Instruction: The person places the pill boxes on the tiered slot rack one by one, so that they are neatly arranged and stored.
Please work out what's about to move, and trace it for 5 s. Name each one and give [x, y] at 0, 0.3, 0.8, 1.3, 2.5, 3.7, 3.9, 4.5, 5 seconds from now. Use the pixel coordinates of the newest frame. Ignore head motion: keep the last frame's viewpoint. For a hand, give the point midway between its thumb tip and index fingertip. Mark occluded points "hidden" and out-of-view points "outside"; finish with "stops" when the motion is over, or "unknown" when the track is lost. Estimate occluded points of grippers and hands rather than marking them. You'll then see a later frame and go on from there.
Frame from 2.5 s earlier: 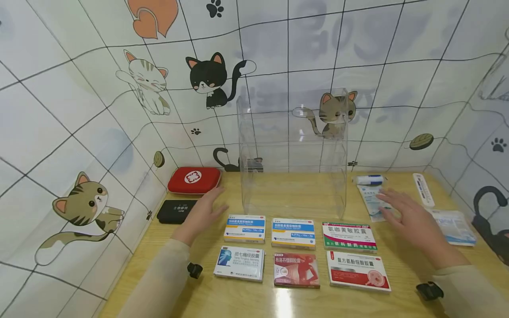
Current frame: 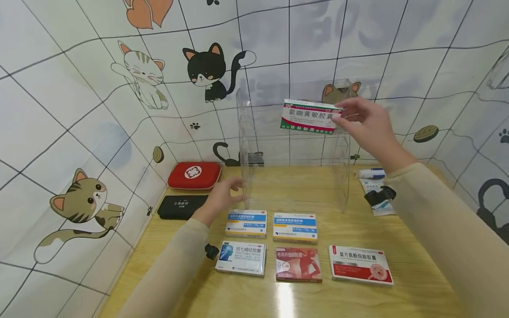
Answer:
white, green and magenta pill box: [311, 117] [298, 82] [275, 84] [265, 96] stops
white and red pill box: [360, 265] [360, 265] [360, 265] [360, 265] [360, 265] [360, 258] [358, 257] [334, 168] [329, 77]
right hand: [338, 112] [322, 77] [296, 76] [285, 90] [361, 219] [384, 257] [383, 249] [365, 164] [359, 71]

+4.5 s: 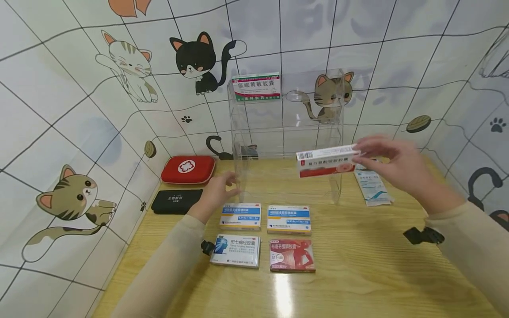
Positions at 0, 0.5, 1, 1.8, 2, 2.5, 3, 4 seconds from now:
white and red pill box: [328, 161] [321, 67] [319, 61] [309, 82] stops
right hand: [359, 157] [352, 60] [346, 53] [333, 71] [334, 82] [318, 175] [311, 213] [309, 207]

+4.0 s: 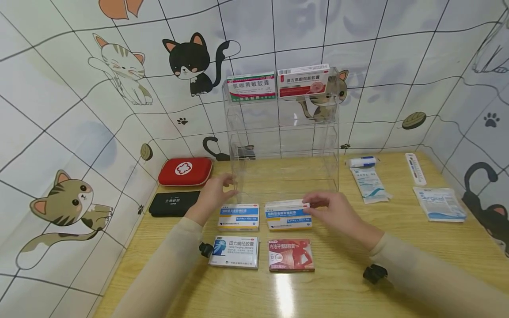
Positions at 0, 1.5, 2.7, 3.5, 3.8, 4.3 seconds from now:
blue, white and yellow pill box: [288, 215] [258, 112] stops
small red pill box: [291, 255] [291, 255] [291, 255] [290, 255] [291, 257] [301, 192]
right hand: [307, 206] [278, 105] [307, 227] [310, 254] [311, 250] [326, 187]

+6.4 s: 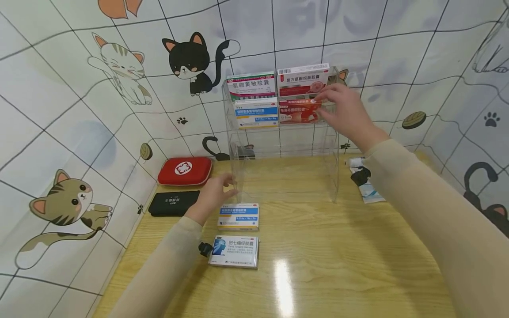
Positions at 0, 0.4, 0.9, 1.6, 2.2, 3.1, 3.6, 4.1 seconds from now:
blue, white and yellow pill box: [239, 216] [239, 216] [239, 216] [238, 218] [239, 220] [272, 158] [263, 129] [254, 141]
right hand: [320, 106] [299, 146] [267, 207] [256, 216] [258, 217] [294, 153] [285, 126] [274, 136]

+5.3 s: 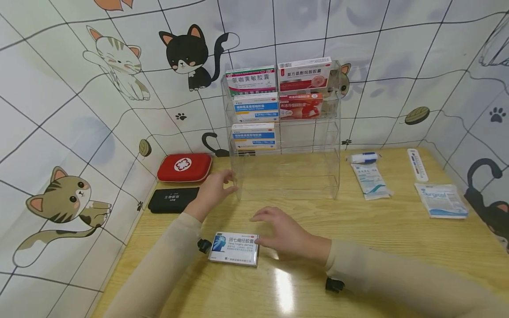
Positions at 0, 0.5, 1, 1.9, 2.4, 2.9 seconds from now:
white pill box with blue head picture: [234, 248] [235, 248] [236, 250] [256, 241] [296, 157] [306, 121]
right hand: [256, 231] [253, 249] [258, 246] [276, 231] [319, 151] [328, 114]

